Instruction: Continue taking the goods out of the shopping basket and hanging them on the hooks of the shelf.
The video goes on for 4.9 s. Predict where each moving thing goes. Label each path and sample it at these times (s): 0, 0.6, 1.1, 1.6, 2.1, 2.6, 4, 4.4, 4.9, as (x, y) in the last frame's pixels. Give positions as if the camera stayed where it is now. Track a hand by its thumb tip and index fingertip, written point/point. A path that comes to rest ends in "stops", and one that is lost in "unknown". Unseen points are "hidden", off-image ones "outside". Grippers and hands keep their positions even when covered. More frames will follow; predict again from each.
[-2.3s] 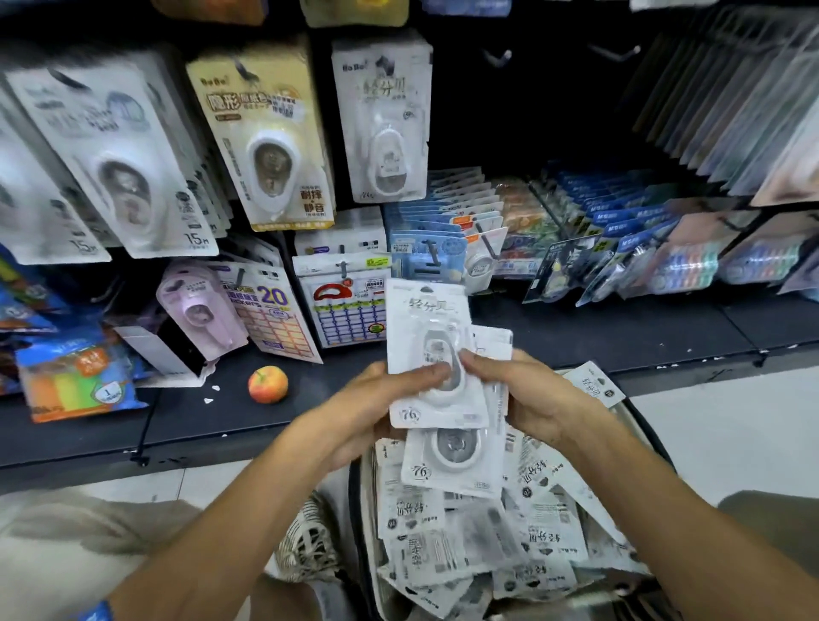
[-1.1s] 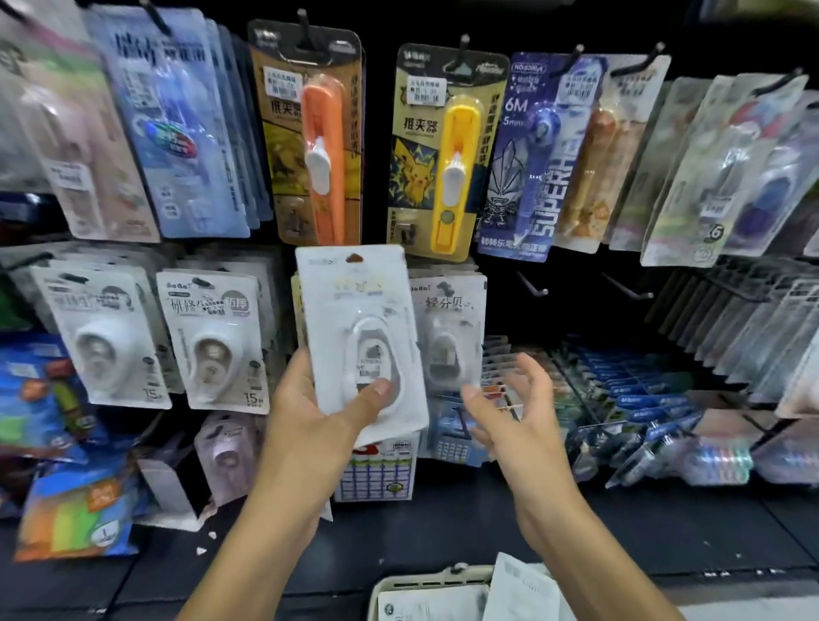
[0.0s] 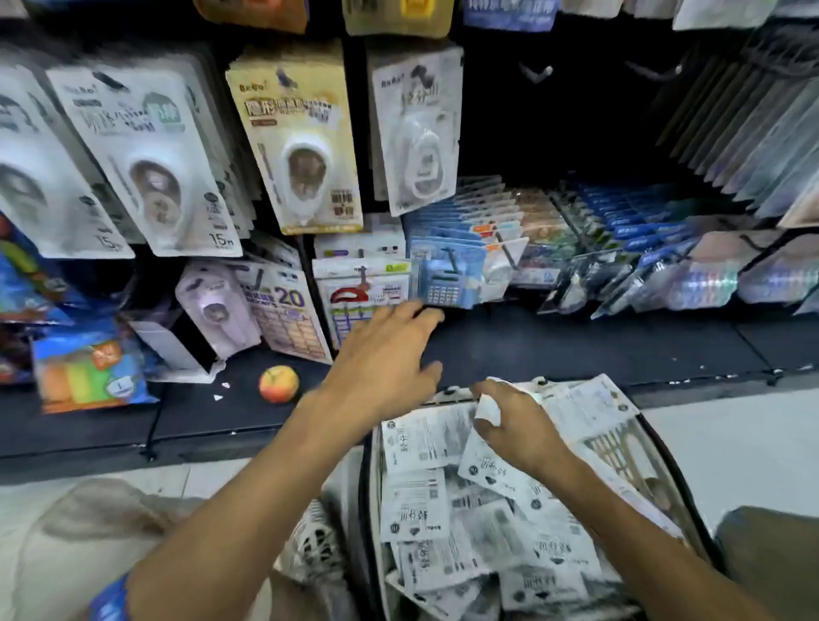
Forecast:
white correction tape pack: hidden hidden hidden hidden hidden hidden hidden (416, 466) (419, 431)
white correction tape pack: hidden hidden hidden hidden hidden hidden (401, 450) (382, 415) (374, 410)
left hand: (436, 359)/(436, 307) (381, 476)/(406, 417) (444, 417)/(448, 417) (432, 375)/(433, 393) (404, 434)/(390, 437) (413, 440)/(399, 418) (414, 436)/(385, 416) (399, 403)/(374, 373) (408, 383)/(407, 387)
right hand: (477, 416)/(474, 381) (503, 446)/(514, 443) (487, 422)/(522, 392) (446, 419)/(447, 389) (462, 463)/(465, 461) (431, 496)/(431, 481) (442, 453)/(432, 446) (442, 488)/(420, 466) (445, 404)/(442, 419)

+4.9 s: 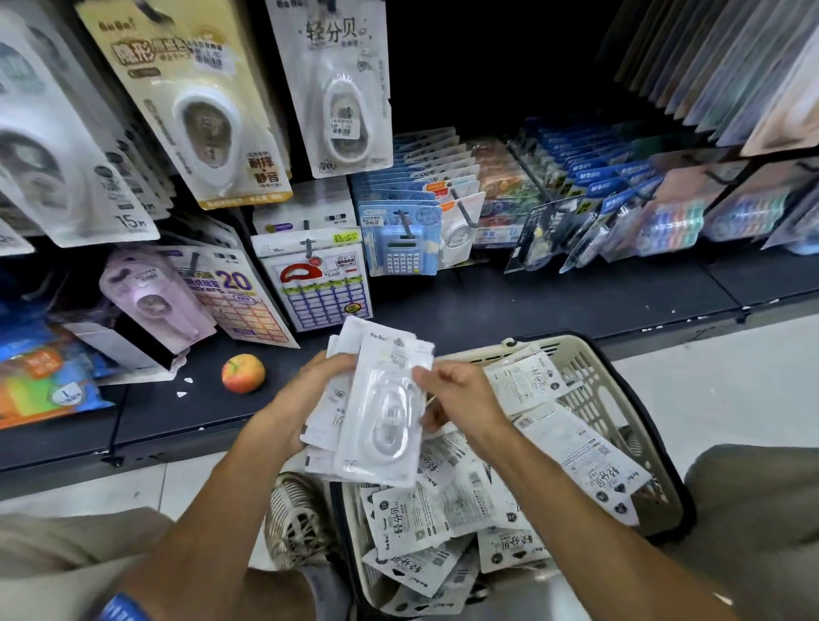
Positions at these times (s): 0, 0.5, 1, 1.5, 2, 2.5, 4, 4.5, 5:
white correction tape pack: hidden (419, 414) (448, 320) (388, 112) outside outside hidden hidden hidden
white correction tape pack: (384, 407) (349, 415) (342, 368) (222, 159) (246, 185) (378, 115) outside stops
white correction tape pack: (335, 391) (337, 332) (350, 239) hidden hidden hidden outside hidden outside
white correction tape pack: hidden hidden hidden hidden hidden (213, 219) (231, 186) (153, 99) (129, 73)
white correction tape pack: hidden hidden hidden hidden hidden (221, 256) hidden (240, 248) (195, 221)
left hand: (367, 359)/(371, 363) (367, 392)/(352, 362) (366, 348)/(350, 291) (182, 115)/(205, 51) (220, 115)/(202, 64) (177, 81)/(143, 37) (299, 102)/(293, 50) outside/(209, 34) outside
right hand: (410, 376)/(408, 392) (450, 440)/(430, 397) (489, 321)/(476, 337) (455, 119)/(429, 165) (275, 149)/(309, 100) (378, 69)/(378, 35) (279, 15)/(311, 7) (279, 99)/(291, 84) (365, 119)/(368, 103)

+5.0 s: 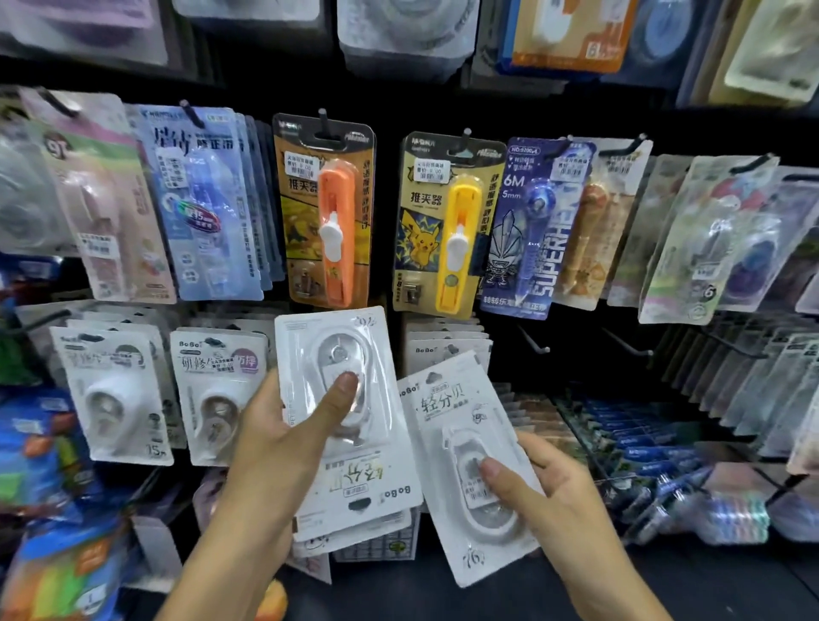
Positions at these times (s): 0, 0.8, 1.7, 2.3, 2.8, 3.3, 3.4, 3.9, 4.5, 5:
white correction tape pack: (471, 467) (473, 428) (455, 357) (455, 357) (455, 357) hidden hidden hidden hidden hidden
white correction tape pack: (346, 420) (359, 422) (396, 429) (471, 414) (431, 488) (405, 434) (406, 435) (463, 431) hidden hidden
white correction tape pack: (358, 531) (366, 536) (402, 537) (353, 457) (378, 407) (337, 401) (341, 401) (338, 444) (432, 428) (461, 424)
left hand: (353, 376)/(338, 354) (369, 380)/(355, 359) (424, 447)/(403, 400) (375, 415)/(372, 395) (423, 438)/(424, 402) (385, 402)/(387, 379) (389, 402)/(385, 376) (321, 373)/(332, 368) (399, 401)/(384, 382) (391, 452)/(372, 388)
right hand: (483, 458)/(478, 432) (480, 421)/(508, 426) (429, 436)/(428, 423) (553, 414)/(537, 402) (418, 378)/(447, 370) (447, 421)/(474, 389) (440, 420)/(463, 393) (474, 410)/(473, 392) (433, 423)/(462, 396) (470, 415)/(472, 398)

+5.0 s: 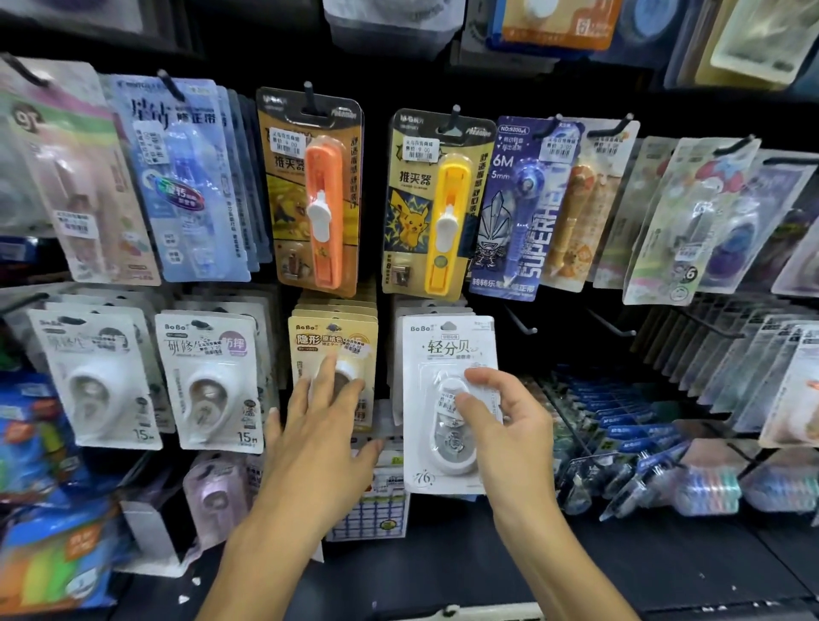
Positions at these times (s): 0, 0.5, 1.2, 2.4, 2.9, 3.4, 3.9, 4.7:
white correction tape pack: (450, 403) (442, 406) (421, 345) stops
white correction tape pack: hidden hidden hidden hidden outside outside (439, 620) outside
left hand: (381, 432)/(362, 370) (375, 422)/(359, 362) (419, 466)/(411, 417) outside/(452, 601) outside outside outside/(449, 603) outside
right hand: (459, 394)/(461, 378) (452, 398)/(448, 382) (486, 530)/(477, 500) outside outside/(493, 600) outside (555, 611)/(547, 598) (528, 545)/(527, 510)

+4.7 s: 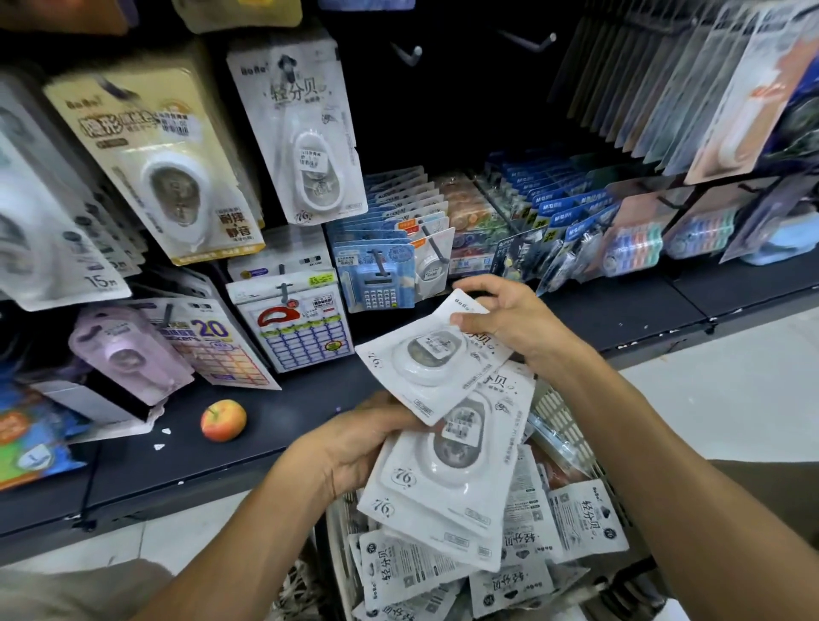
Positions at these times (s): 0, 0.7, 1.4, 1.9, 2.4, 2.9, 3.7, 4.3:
white correction tape pack: (433, 356) (445, 369) (336, 182) (292, 128) (247, 21) hidden hidden hidden
white correction tape pack: (461, 442) (379, 311) (39, 133) (101, 150) (274, 177) (312, 159) hidden hidden
white correction tape pack: (416, 519) (314, 449) (109, 309) (139, 304) (180, 243) (101, 161) (305, 169) (304, 160)
white correction tape pack: hidden hidden hidden hidden hidden hidden (196, 228) (174, 217)
left hand: (439, 443)/(454, 404) (417, 351)/(412, 309) (100, 159)/(51, 105) (178, 190)/(112, 115) (213, 201)/(160, 129) (117, 110)/(69, 74) (158, 148)/(100, 91) (125, 138)/(51, 76)
right hand: (451, 323)/(450, 294) (449, 237)/(482, 234) (355, 177)/(388, 115) (305, 159)/(315, 122) (321, 152)/(330, 131) (336, 163)/(339, 135) (312, 175)/(330, 123) (315, 162)/(313, 125)

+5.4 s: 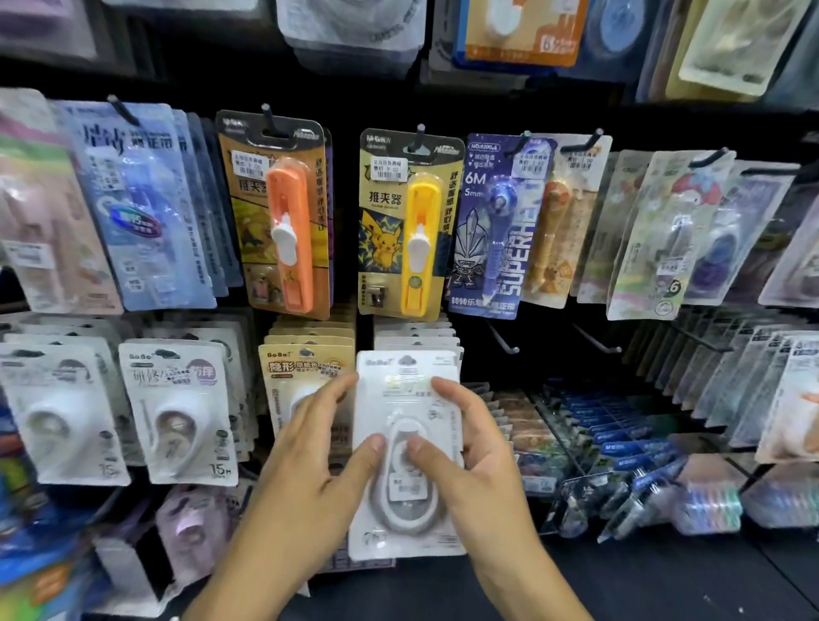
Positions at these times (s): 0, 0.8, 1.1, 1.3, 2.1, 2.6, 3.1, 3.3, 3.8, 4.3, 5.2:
white correction tape pack: (407, 455) (418, 415) (437, 424) (413, 414) (409, 407) stops
left hand: (381, 429)/(365, 371) (377, 463)/(361, 395) (387, 477)/(371, 405) (393, 473)/(374, 406) outside outside outside outside outside outside outside
right hand: (404, 443)/(426, 389) (415, 422)/(425, 374) (443, 430)/(446, 393) (426, 440)/(426, 386) outside outside outside outside outside outside outside

